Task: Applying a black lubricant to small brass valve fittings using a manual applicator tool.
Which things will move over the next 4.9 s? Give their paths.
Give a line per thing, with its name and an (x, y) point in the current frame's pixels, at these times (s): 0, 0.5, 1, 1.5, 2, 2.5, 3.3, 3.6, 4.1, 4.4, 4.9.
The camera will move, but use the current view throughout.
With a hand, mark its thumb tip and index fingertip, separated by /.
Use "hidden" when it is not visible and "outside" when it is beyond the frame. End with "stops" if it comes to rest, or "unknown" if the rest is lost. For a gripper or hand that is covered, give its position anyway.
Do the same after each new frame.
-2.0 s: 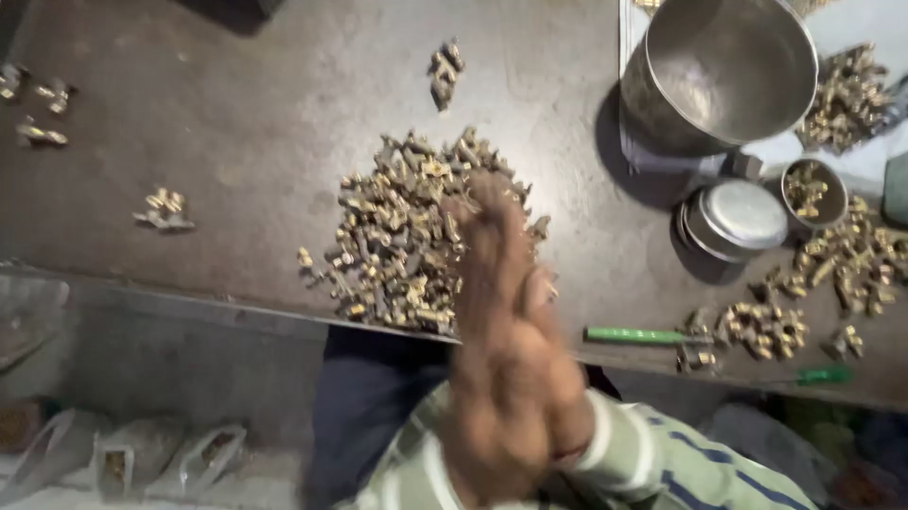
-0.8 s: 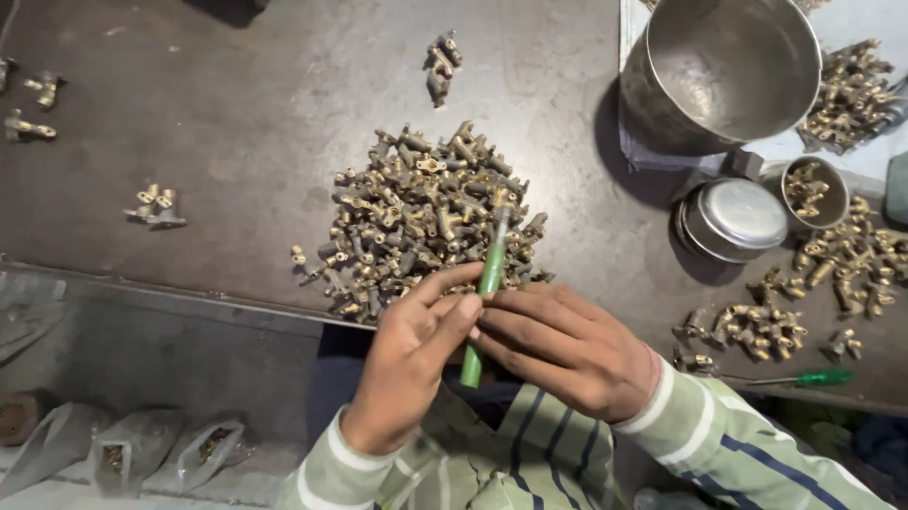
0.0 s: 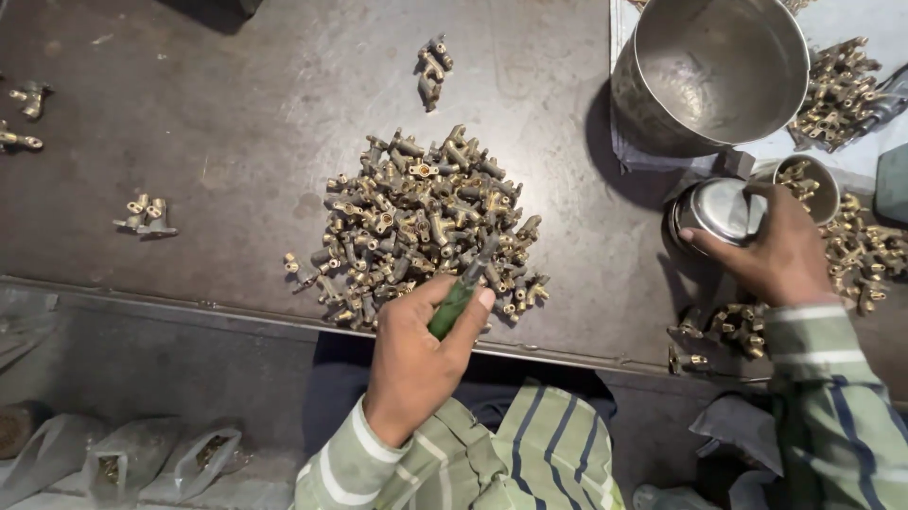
green-handled applicator tool: (454, 302) (501, 302) (598, 287) (682, 301) (685, 327) (712, 330) (654, 296) (625, 274) (585, 311) (466, 315) (489, 332)
small steel grease bowl: (724, 213) (719, 218) (750, 220) (770, 228) (753, 225) (738, 219) (749, 221) (777, 218) (725, 209) (723, 225) (723, 225)
left hand: (488, 297)/(480, 317) (516, 304)/(512, 311) (613, 289)/(582, 311) (670, 295)/(702, 226) (665, 317)/(685, 246) (767, 346)/(753, 261) (704, 325)/(730, 263) (659, 299)/(674, 231) (573, 332)/(533, 237) (449, 347)/(416, 265) (487, 352)/(458, 303)
right hand: (690, 238)/(750, 193) (679, 234)/(741, 193) (704, 233)/(768, 200) (861, 222)/(783, 183) (831, 220)/(773, 188) (821, 231)/(788, 201) (820, 213)/(760, 174) (777, 204)/(784, 182) (663, 228)/(722, 179) (575, 254)/(577, 240) (607, 275)/(594, 254)

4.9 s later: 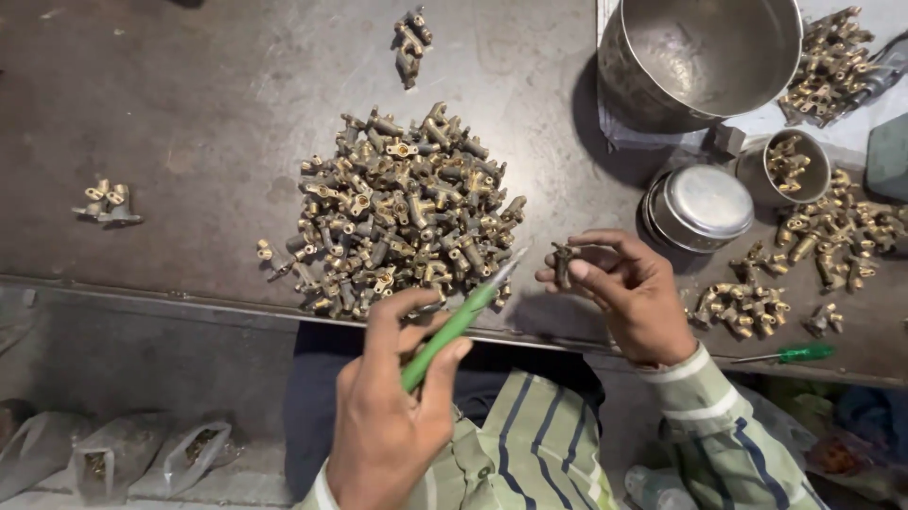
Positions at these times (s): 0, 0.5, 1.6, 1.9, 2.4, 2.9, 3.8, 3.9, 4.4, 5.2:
green-handled applicator tool: (454, 326) (487, 329) (390, 393) (463, 363) (520, 356) (600, 405) (604, 408) (607, 411) (590, 389) (517, 283)
brass valve fitting: (562, 265) (535, 278) (436, 333) (509, 298) (553, 325) (601, 355) (609, 358) (610, 360) (606, 334) (609, 228)
left hand: (458, 345)/(426, 295) (466, 359)/(468, 313) (388, 407)/(356, 370) (446, 381)/(436, 333) (506, 369)/(458, 279) (494, 386)/(505, 271) (481, 358)/(503, 279) (477, 361)/(504, 292) (497, 369)/(466, 260) (487, 308)/(478, 272)
right hand: (583, 263)/(571, 242) (549, 293)/(540, 261) (507, 291)/(497, 255) (518, 301)/(498, 267) (542, 322)/(515, 298) (559, 354)/(527, 315) (555, 363)/(534, 310) (554, 362)/(541, 311) (561, 334)/(542, 298) (650, 211)/(618, 204)

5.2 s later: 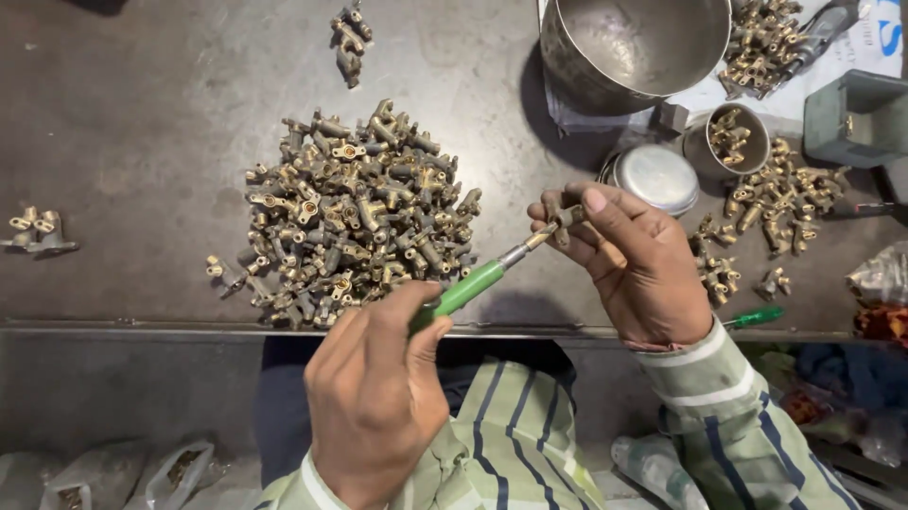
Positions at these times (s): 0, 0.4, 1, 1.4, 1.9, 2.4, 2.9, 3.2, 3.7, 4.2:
green-handled applicator tool: (465, 290) (468, 294) (461, 291) (451, 287) (459, 307) (483, 313) (484, 294) (477, 307) (463, 311) (470, 304)
brass valve fitting: (563, 220) (547, 242) (516, 246) (512, 239) (548, 245) (537, 247) (539, 244) (560, 229) (534, 257) (553, 245)
left hand: (438, 318)/(422, 283) (433, 322)/(422, 291) (425, 319)/(429, 286) (408, 320)/(414, 297) (437, 324)/(417, 279) (455, 332)/(455, 301) (473, 303)/(465, 263) (470, 314)/(451, 268) (451, 320)/(435, 272) (464, 316)/(444, 260)
right hand: (602, 199)/(571, 193) (580, 219)/(533, 207) (546, 233)/(520, 236) (540, 227)/(521, 237) (566, 240)/(554, 234) (559, 236)/(540, 227) (568, 229)/(549, 225) (602, 205)/(575, 203) (554, 254)/(538, 244) (573, 244)/(550, 224)

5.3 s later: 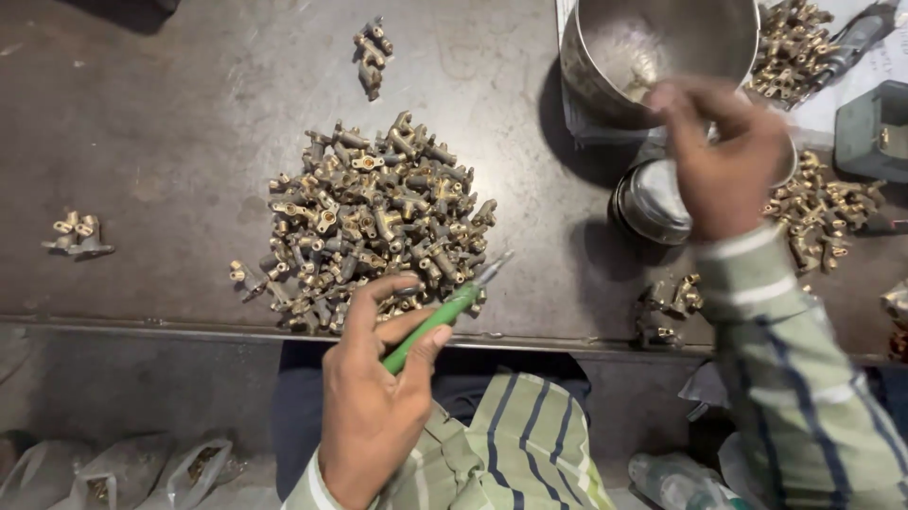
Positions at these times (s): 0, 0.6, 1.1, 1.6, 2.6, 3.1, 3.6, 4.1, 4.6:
green-handled applicator tool: (440, 317) (426, 323) (475, 331) (445, 379) (607, 389) (609, 398) (596, 373) (481, 314) (481, 312)
brass valve fitting: (643, 82) (604, 57) stops
brass valve fitting: hidden (526, 243) (529, 300) (500, 320) hidden hidden hidden (586, 245) (571, 267)
left hand: (435, 329)/(410, 281) (422, 337)/(395, 295) (466, 351)/(463, 299) (433, 389)/(419, 350) (525, 370)/(516, 297) (519, 364)/(517, 291) (525, 354)/(479, 267) (460, 335)/(449, 300) (454, 325)/(446, 282)
right hand: (649, 103)/(650, 89) (532, 253)/(524, 233) (542, 311)/(520, 286) (540, 293)/(522, 269) (571, 338)/(545, 311) (570, 338)/(539, 313) (572, 307)/(533, 305) (615, 240)/(586, 229) (603, 276)/(568, 236)

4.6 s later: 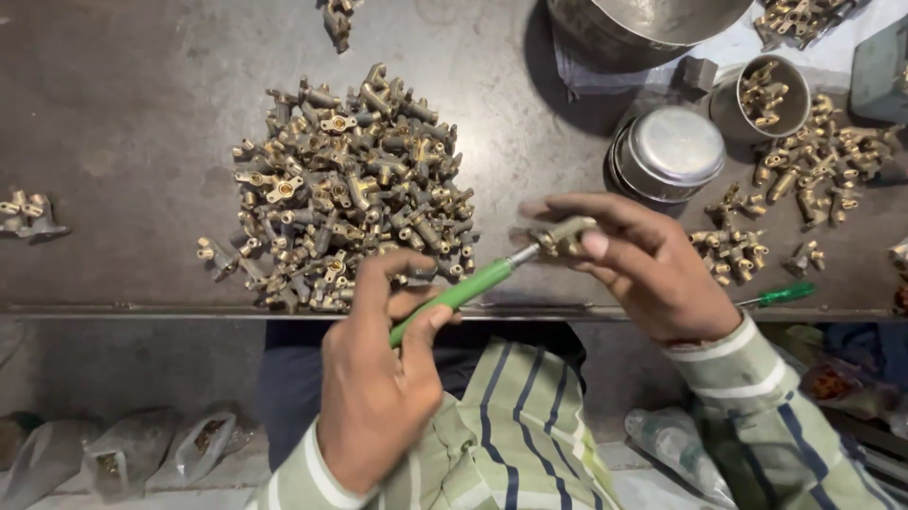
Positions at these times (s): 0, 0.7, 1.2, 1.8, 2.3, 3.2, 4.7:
green-handled applicator tool: (461, 293) (493, 320) (504, 317) (498, 298) (488, 314) (469, 304) (481, 284)
brass valve fitting: (563, 238) (567, 243) (583, 242) (572, 227) (637, 189) (641, 188) (622, 194)
left hand: (433, 308)/(421, 262) (464, 331)/(467, 298) (481, 325)/(478, 292) (470, 322)/(461, 273) (471, 327)/(459, 287) (461, 315)/(431, 267) (477, 303)/(447, 257)
right hand: (599, 249)/(561, 202) (589, 235)/(574, 219) (593, 231)/(572, 210) (601, 229)/(584, 203) (687, 170)/(661, 163) (693, 177)/(656, 168) (662, 185)/(637, 175)

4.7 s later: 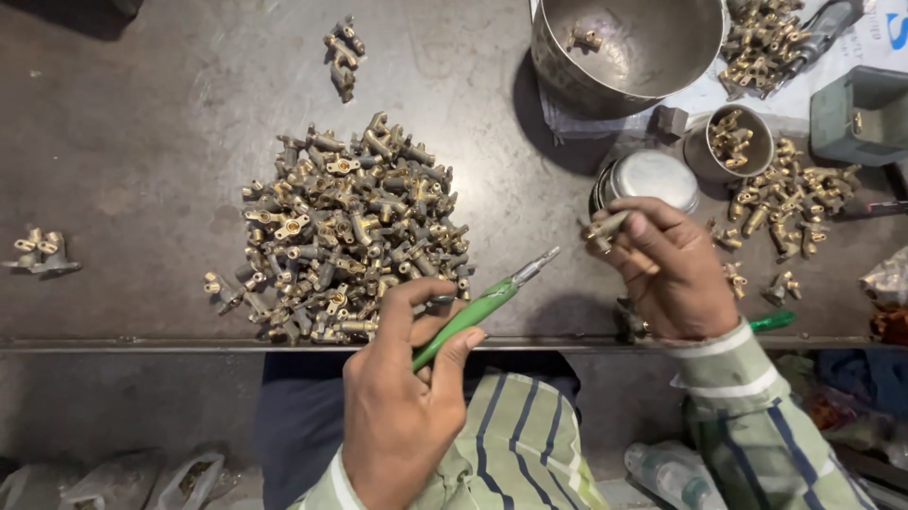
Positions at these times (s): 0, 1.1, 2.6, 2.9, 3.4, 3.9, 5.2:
green-handled applicator tool: (475, 313) (477, 310) (364, 351) (381, 358) (472, 338) (409, 418) (581, 380)
brass valve fitting: (604, 228) (548, 263) hidden hidden hidden hidden hidden
brass valve fitting: hidden hidden (466, 281) (482, 284) (527, 307) (481, 357) hidden
left hand: (472, 331)/(444, 288) (438, 344)/(455, 314) (361, 370)/(327, 333) (380, 371)/(349, 335) (446, 378)/(451, 331) (404, 433)/(385, 399) (480, 372)/(460, 288)
right hand: (640, 219)/(617, 211) (575, 255)/(549, 237) (463, 294)/(475, 270) (484, 305)/(492, 269) (533, 318)/(514, 285) (513, 352)/(490, 323) (542, 335)/(511, 303)

